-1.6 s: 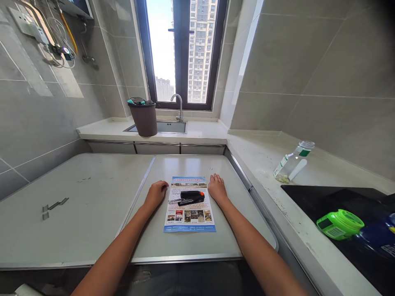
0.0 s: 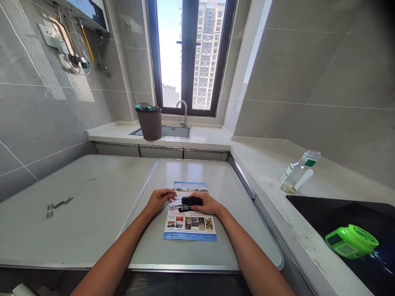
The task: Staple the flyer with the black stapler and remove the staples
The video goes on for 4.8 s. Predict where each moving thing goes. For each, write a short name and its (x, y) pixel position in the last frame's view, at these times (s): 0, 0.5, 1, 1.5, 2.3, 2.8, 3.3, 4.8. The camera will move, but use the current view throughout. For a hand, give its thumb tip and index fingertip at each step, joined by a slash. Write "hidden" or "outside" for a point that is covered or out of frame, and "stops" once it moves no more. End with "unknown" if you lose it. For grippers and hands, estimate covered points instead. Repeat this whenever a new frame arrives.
black stapler: (191, 203) (191, 203) (192, 199) (191, 200) (191, 199) (193, 200) (193, 195) (202, 190)
left hand: (175, 194)/(176, 194) (176, 195)/(177, 190) (176, 196)/(177, 192) (178, 201)/(180, 198) (178, 203)/(180, 202) (177, 202)/(177, 200) (178, 197)/(180, 194) (180, 206)/(183, 197)
right hand: (191, 209)/(188, 201) (190, 208)/(188, 200) (191, 203)/(189, 196) (191, 204)/(189, 196) (191, 205)/(188, 197) (192, 204)/(190, 196) (192, 198)/(191, 191) (202, 190)/(196, 184)

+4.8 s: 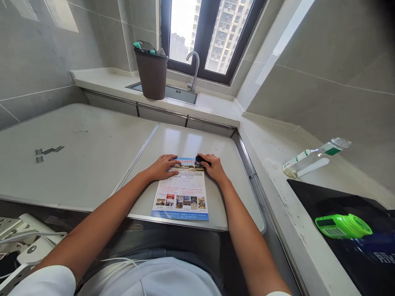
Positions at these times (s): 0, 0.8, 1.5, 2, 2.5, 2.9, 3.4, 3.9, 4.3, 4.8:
black stapler: (201, 160) (199, 159) (198, 161) (211, 159) (178, 172) (205, 173) (215, 179) stops
blue and white flyer: (183, 187) (183, 187) (183, 187) (183, 187) (181, 187) (206, 186) (213, 188) stops
left hand: (178, 172)/(181, 164) (178, 172)/(182, 165) (178, 172)/(182, 165) (178, 172)/(181, 165) (171, 156)/(174, 151) (171, 154)/(172, 153) (153, 140)/(149, 153) (146, 139)/(141, 152) stops
right hand: (202, 161)/(197, 154) (201, 160)/(195, 154) (201, 164)/(193, 158) (217, 164)/(213, 152) (184, 176)/(180, 166) (209, 177)/(204, 167) (222, 162)/(223, 160) (228, 162)/(226, 165) (228, 162)/(226, 165) (216, 158)/(216, 159)

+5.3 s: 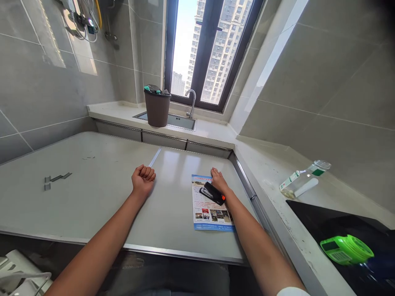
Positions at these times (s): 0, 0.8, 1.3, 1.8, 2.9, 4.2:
black stapler: (213, 193) (160, 190) (160, 190) (160, 190) (196, 194) (195, 192)
blue and white flyer: (211, 202) (159, 201) (159, 201) (159, 201) (195, 204) (194, 205)
left hand: (146, 166)/(140, 176) (133, 164)/(130, 176) (128, 163)/(125, 175) (130, 162)/(127, 174) (179, 193)/(181, 188) (181, 198)/(180, 193)
right hand: (214, 179)/(211, 169) (181, 167)/(180, 168) (231, 183)/(230, 188) (209, 180)/(207, 184) (204, 184)/(198, 180) (203, 186)/(203, 194)

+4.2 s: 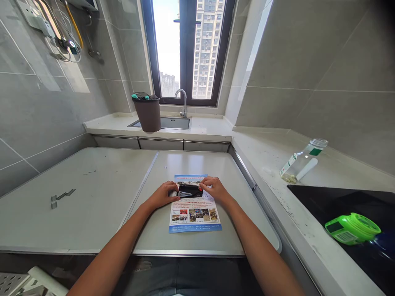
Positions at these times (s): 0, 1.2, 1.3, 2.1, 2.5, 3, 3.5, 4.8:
black stapler: (190, 192) (191, 188) (192, 186) (196, 183) (191, 195) (187, 194) (187, 194) (193, 196)
left hand: (180, 199)/(179, 194) (180, 191)/(177, 188) (179, 188)/(176, 182) unknown
right hand: (199, 184)/(200, 192) (190, 194)/(189, 188) (191, 191)/(190, 184) (196, 188)/(194, 181) (192, 200)/(190, 192) (181, 200)/(173, 194) (182, 196)/(173, 188) (217, 176)/(214, 176)

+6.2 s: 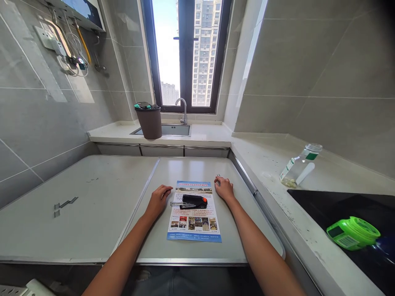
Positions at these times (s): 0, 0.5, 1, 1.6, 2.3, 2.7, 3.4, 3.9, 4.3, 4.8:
black stapler: (194, 202) (194, 202) (194, 202) (194, 202) (194, 202) (194, 202) (188, 205) (215, 180) (213, 181) (210, 181)
blue and white flyer: (194, 211) (194, 211) (194, 211) (194, 211) (194, 211) (194, 211) (194, 211) (192, 213) (191, 218) (192, 219)
strip of staples: hidden (170, 192) (171, 198) (174, 203) (174, 203) hidden hidden hidden hidden hidden
left hand: (171, 191)/(174, 190) (172, 193)/(175, 191) (178, 199)/(179, 197) (181, 204)/(182, 203) (181, 205)/(182, 202) (176, 207)/(180, 203) (181, 206)/(179, 202) (180, 202)/(179, 200) (180, 205)/(181, 193) (181, 208)/(183, 196)
right hand: (217, 183)/(214, 182) (217, 184)/(214, 182) (217, 184)/(215, 182) (217, 184)/(215, 182) (217, 184)/(214, 183) (204, 184)/(203, 185) (185, 211)/(183, 202) (215, 181)/(213, 173) (213, 183)/(210, 176) (212, 183)/(208, 176)

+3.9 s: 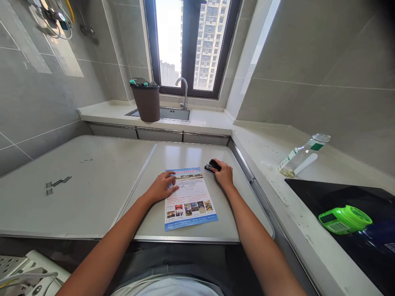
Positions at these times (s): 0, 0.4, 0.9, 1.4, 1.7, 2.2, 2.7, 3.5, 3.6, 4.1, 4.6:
black stapler: (214, 166) (211, 167) (208, 167) (203, 173) (201, 170) (200, 173) (200, 173) (209, 170) (211, 168) (185, 184) (217, 184)
blue and white flyer: (188, 197) (187, 201) (189, 202) (189, 202) (189, 202) (189, 202) (189, 202) (189, 202) (189, 202) (188, 203) (218, 198)
right hand: (213, 167)/(211, 160) (211, 169)/(208, 162) (210, 169)/(206, 162) (201, 176)/(197, 168) (201, 172)/(195, 167) (201, 173)/(195, 168) (200, 173)/(194, 170) (214, 174)/(209, 167) (217, 171)/(213, 165) (190, 189)/(188, 184) (218, 188)/(217, 183)

